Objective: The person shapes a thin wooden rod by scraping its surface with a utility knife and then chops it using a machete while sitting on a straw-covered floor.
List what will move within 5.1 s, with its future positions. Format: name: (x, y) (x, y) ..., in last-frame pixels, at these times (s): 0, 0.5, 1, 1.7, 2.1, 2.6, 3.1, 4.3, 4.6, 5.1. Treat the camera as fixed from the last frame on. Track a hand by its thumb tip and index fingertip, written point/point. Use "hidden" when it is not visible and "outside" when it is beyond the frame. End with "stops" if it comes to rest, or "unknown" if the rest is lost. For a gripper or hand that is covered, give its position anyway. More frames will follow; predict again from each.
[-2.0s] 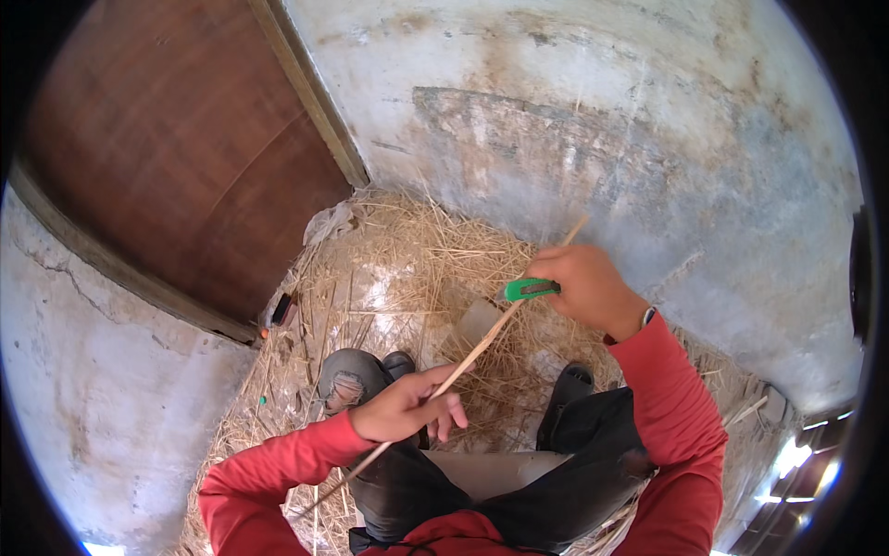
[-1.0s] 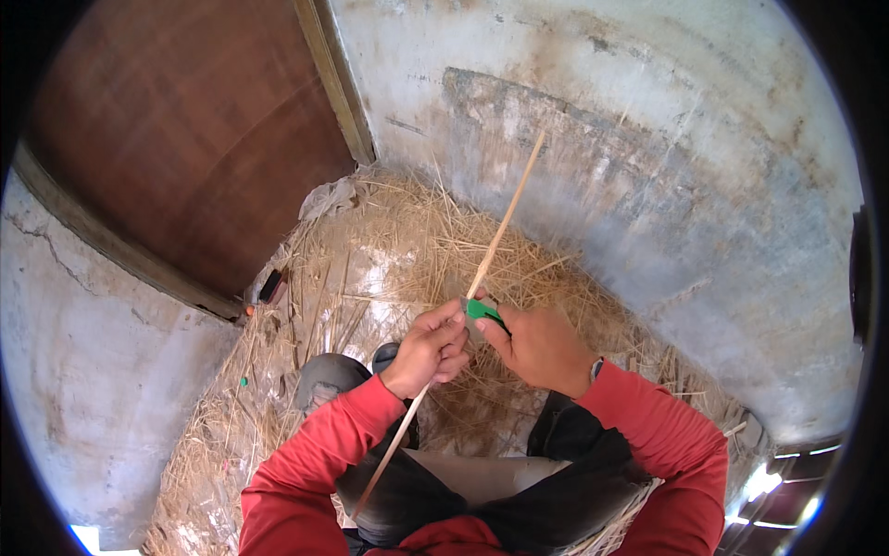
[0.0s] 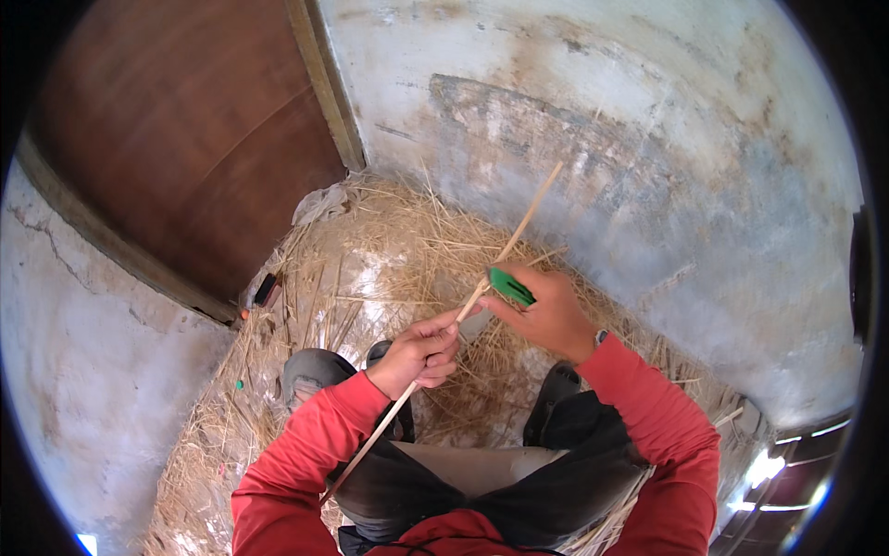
thin wooden rod: (457, 322) (478, 314) (464, 304) (455, 325) (440, 340) (475, 317) (485, 322) (491, 339) (494, 336) (496, 333)
green utility knife: (511, 286) (571, 235) (485, 312) (505, 288) (570, 265) (530, 256) (560, 226) (570, 239) stops
left hand: (455, 329)/(476, 309) (468, 322)/(492, 310) (461, 309)/(480, 294) (457, 323)/(483, 309) (447, 328)/(470, 313) (472, 317)/(496, 304) (469, 344)/(496, 332) unknown
right hand: (491, 298)/(498, 278) (538, 238)/(537, 249) (479, 321)/(500, 330) (498, 296)/(517, 293) (536, 273)/(545, 259) (500, 267)/(501, 266) (525, 229)/(539, 248) (535, 241)/(549, 267) stops

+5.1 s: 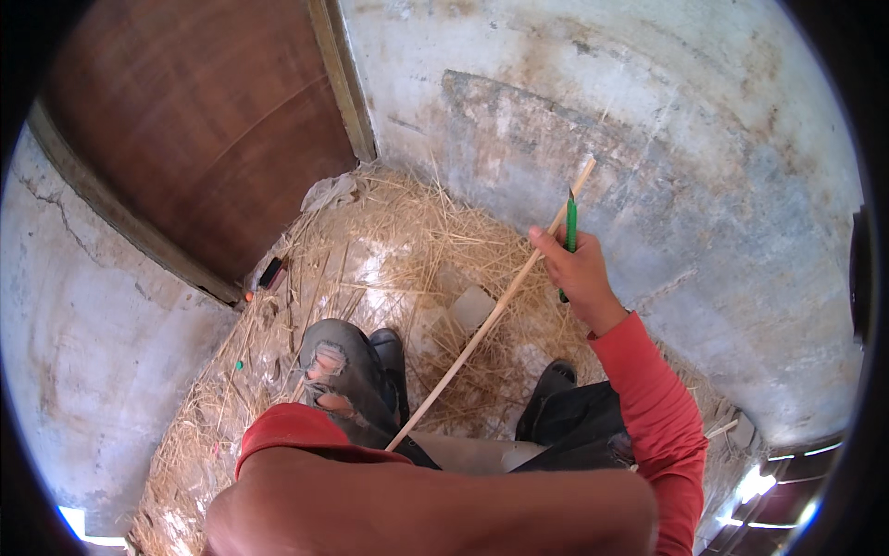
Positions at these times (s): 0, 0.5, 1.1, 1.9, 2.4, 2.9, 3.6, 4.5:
thin wooden rod: (490, 320) (491, 320) (457, 305) (448, 327) (444, 334) (455, 322) (174, 98) (565, 288)
green utility knife: (571, 234) (572, 239) (502, 285) (501, 296) (604, 224) (495, 307) (552, 218) (612, 251)
right hand: (535, 232)/(548, 258) (541, 228)/(537, 251) (495, 285)/(510, 296) (491, 303)/(516, 319) (603, 232)/(603, 252) (486, 315)/(498, 318) (547, 228)/(549, 256) (594, 234)/(570, 244)

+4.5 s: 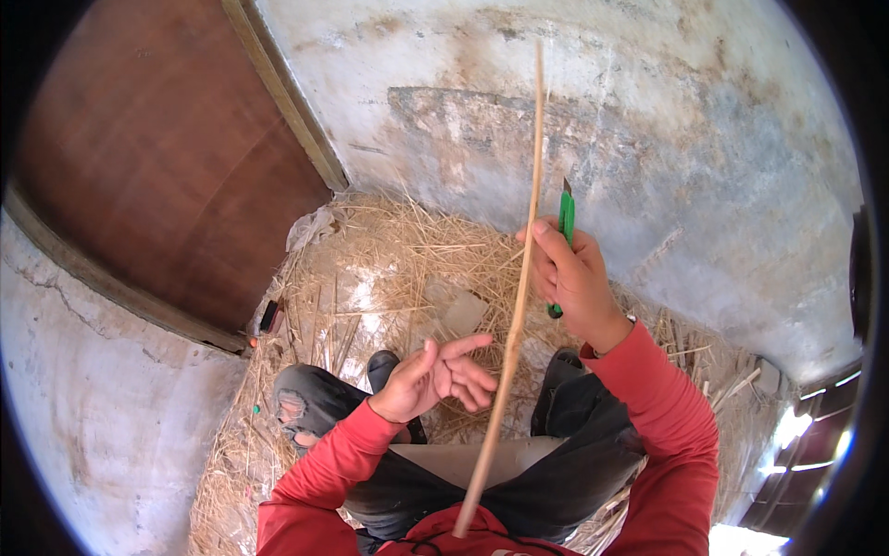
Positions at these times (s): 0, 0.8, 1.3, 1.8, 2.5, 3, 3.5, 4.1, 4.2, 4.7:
thin wooden rod: (522, 285) (488, 189) (511, 191) (519, 206) (467, 212) (458, 215) (457, 218) (452, 225) stops
green utility knife: (565, 236) (488, 232) (507, 226) (528, 222) (462, 297) (452, 311) (451, 313) (444, 310) (446, 304) (455, 284)
left hand: (434, 342)/(489, 336) (447, 338)/(453, 317) (228, 487)/outside (453, 316)/(468, 293) (439, 304)/(448, 283) (441, 309)/(445, 282) (444, 311)/(448, 286) (439, 311)/(449, 321) (438, 308)/(444, 318) (428, 298)/(446, 308)
right hand: (541, 224)/(521, 238) (455, 236)/(456, 242) (480, 231)/(471, 242) (503, 215)/(492, 234) (452, 307)/(476, 310) (454, 326)/(466, 311) (451, 328)/(464, 319) (450, 324)/(468, 312) (449, 316)/(466, 301) (454, 294)/(468, 279)

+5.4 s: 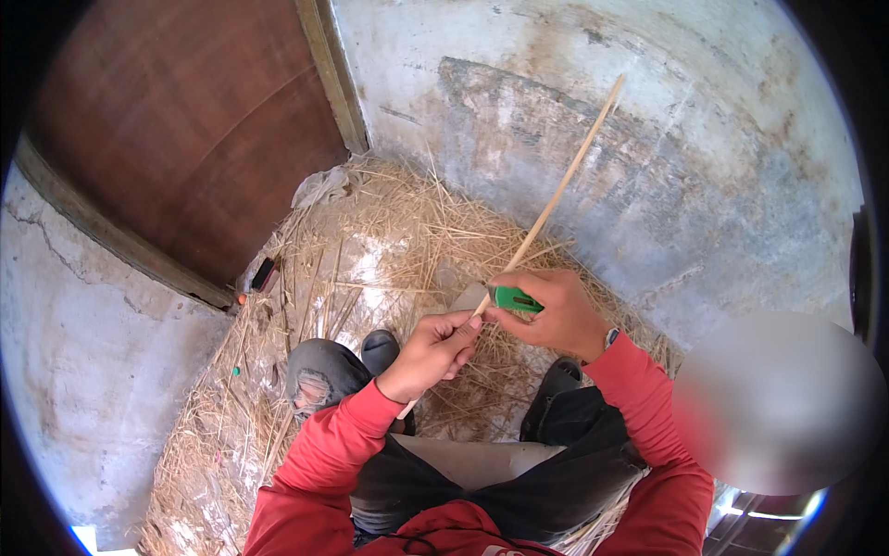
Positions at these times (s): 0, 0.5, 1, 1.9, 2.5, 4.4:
thin wooden rod: (525, 245) (528, 257) (524, 247) (502, 232) (510, 242) (514, 256)
green utility knife: (515, 299) (582, 248) (536, 275) (489, 329) (489, 334) (527, 305)
left hand: (476, 320)/(495, 321) (481, 326)/(494, 316) (475, 322)/(490, 309) (473, 328)/(478, 296) (476, 343)/(483, 307) (469, 329)/(489, 319)
right hand: (500, 311)/(500, 281) (540, 248)/(544, 257) (518, 283)/(525, 282) (483, 340)/(497, 343) (485, 345)/(501, 346) (499, 311)/(511, 291)

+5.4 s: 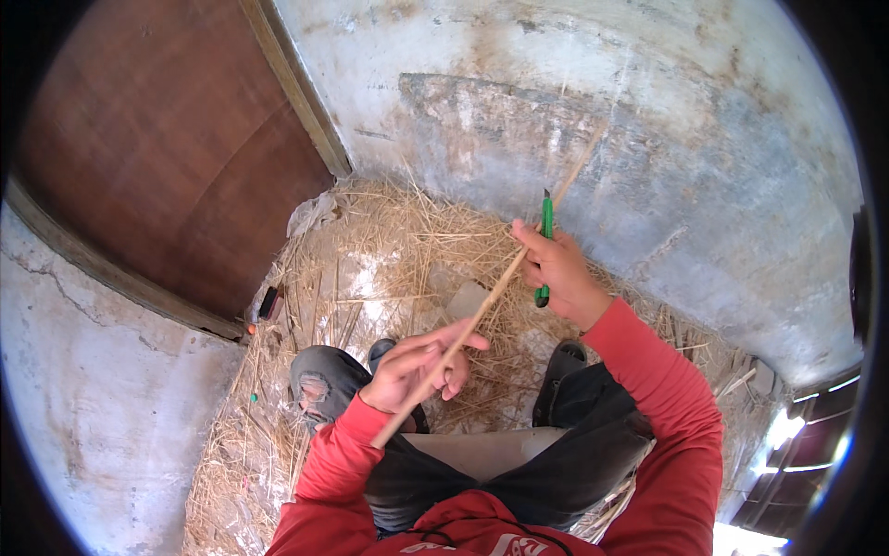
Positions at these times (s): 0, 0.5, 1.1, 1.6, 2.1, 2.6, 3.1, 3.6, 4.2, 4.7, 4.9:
thin wooden rod: (507, 275) (429, 295) (386, 277) (421, 256) (398, 250) (406, 252) (402, 250) (399, 244) (421, 247) (420, 245) (423, 238)
green utility knife: (546, 243) (555, 293) (567, 474) (562, 545) stops
machete with wooden handle: hidden hidden hidden hidden hidden (781, 322) (482, 330) (471, 339) (585, 283) (633, 291) (483, 350)
left hand: (433, 344)/(466, 312) (355, 318)/(345, 292) (370, 257)/(365, 252) (426, 233)/(417, 209) (393, 206)/(383, 184) (386, 204)/(374, 177) (382, 202)/(375, 191) (378, 194)/(369, 184) (408, 190)/(396, 181) (408, 186)/(398, 178) (417, 191)/(409, 185)
right hand: (520, 223)/(520, 242) (533, 256)/(528, 278) (600, 461)/(616, 464) (599, 438)/(602, 446) (629, 435)/(627, 442) (725, 367)/(734, 354) (488, 414)/(501, 378) (479, 424)/(490, 387) (525, 404)/(543, 363) (570, 406)/(589, 365) (512, 411)/(517, 385)

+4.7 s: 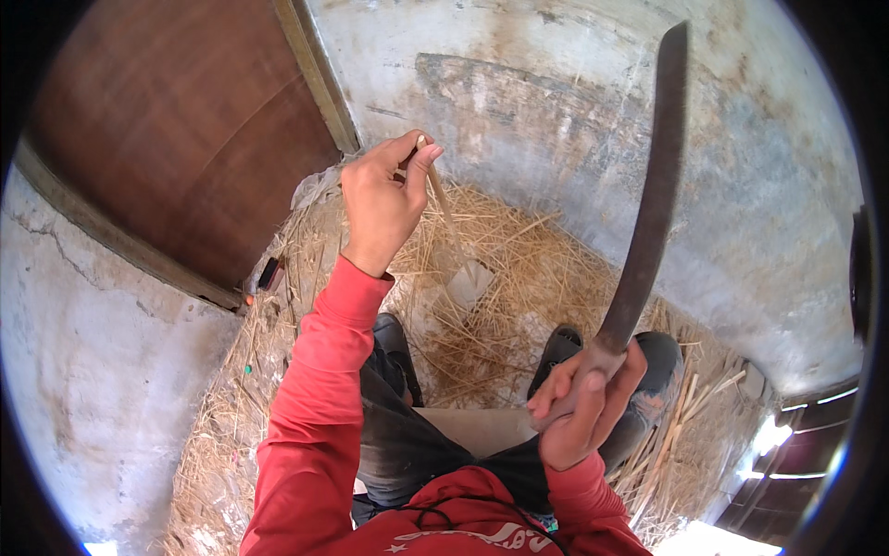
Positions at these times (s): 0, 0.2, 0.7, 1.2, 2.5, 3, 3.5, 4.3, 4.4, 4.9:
machete with wooden handle: (643, 261) (494, 316) (488, 323) (589, 258) (486, 327) (480, 331) (481, 349) (472, 319) stops
left hand: (437, 148)/(428, 140) (446, 154)/(438, 148) (443, 154)/(437, 151) (428, 149)/(430, 144) (442, 148)/(443, 146) (433, 147)/(434, 146) (425, 148)/(419, 155) (406, 132)/(435, 88) (402, 126)/(426, 87) (411, 133)/(424, 79)
right hand: (582, 370)/(600, 331) (521, 378)/(525, 354) (509, 385)/(517, 363) (549, 377)/(563, 341) (480, 374)/(486, 356) (467, 374)/(476, 358) (474, 383)/(479, 374) (471, 387)/(478, 364) stops

